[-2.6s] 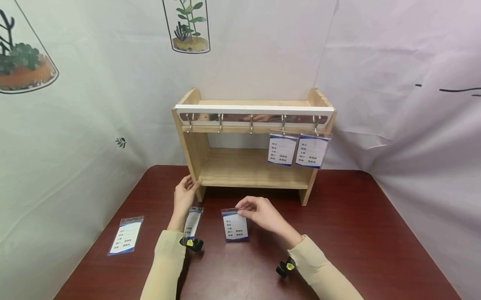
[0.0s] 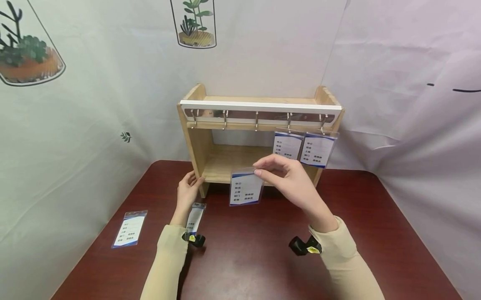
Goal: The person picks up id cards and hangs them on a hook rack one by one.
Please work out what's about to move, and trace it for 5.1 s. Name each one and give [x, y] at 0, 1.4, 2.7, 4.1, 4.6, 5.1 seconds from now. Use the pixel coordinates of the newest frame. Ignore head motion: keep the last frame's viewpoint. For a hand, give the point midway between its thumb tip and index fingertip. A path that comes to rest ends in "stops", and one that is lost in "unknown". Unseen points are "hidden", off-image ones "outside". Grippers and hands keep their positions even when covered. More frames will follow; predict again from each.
white and blue ID card in clear sleeve: [246, 187] [256, 155] stops
right hand: [252, 171] [260, 134] [257, 130] stops

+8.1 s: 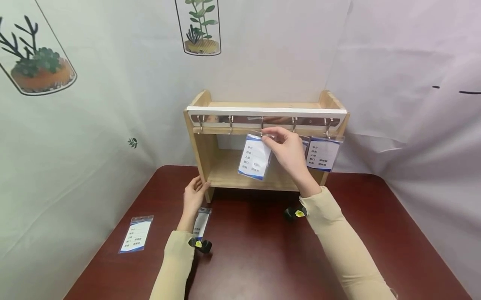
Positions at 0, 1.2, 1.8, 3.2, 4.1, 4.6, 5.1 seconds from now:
right hand: [260, 134] [265, 149] [266, 159] [288, 168] [315, 176] [325, 182] [327, 183]

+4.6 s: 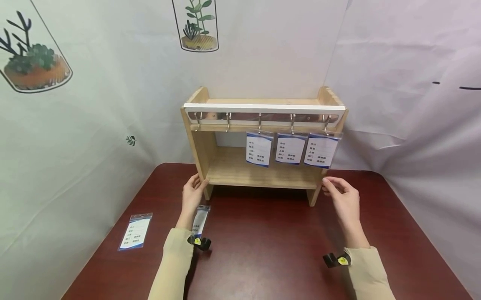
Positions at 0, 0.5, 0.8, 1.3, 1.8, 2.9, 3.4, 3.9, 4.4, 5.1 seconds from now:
right hand: [323, 179] [325, 181] [321, 181] [315, 180] stops

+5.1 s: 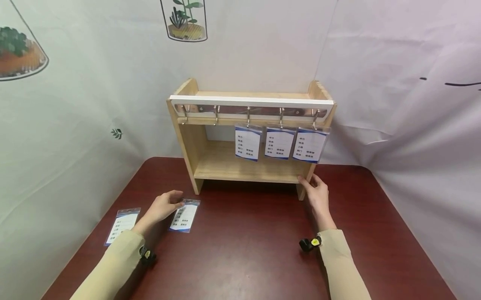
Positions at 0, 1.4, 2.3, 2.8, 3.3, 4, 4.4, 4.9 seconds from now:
white and blue ID card in clear sleeve: [184, 216] [184, 216] [186, 215] [187, 210] [194, 196] [200, 187] [201, 177] [201, 165]
left hand: [178, 201] [179, 207] [179, 206] [178, 196] [180, 189] [184, 177] [184, 167] [183, 154]

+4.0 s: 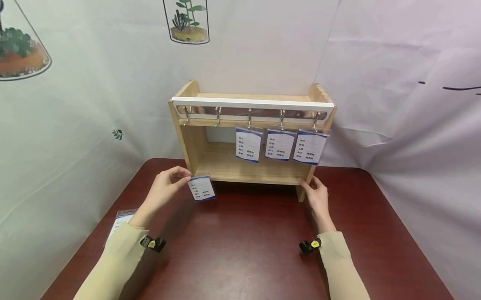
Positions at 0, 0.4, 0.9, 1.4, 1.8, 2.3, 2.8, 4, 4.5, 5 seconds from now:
white and blue ID card in clear sleeve: [201, 187] [203, 177] [203, 166] [211, 156] [216, 149] [219, 145] [219, 144] [218, 149] stops
left hand: [185, 177] [185, 168] [184, 155] [192, 144] [199, 136] [203, 129] [205, 126] stops

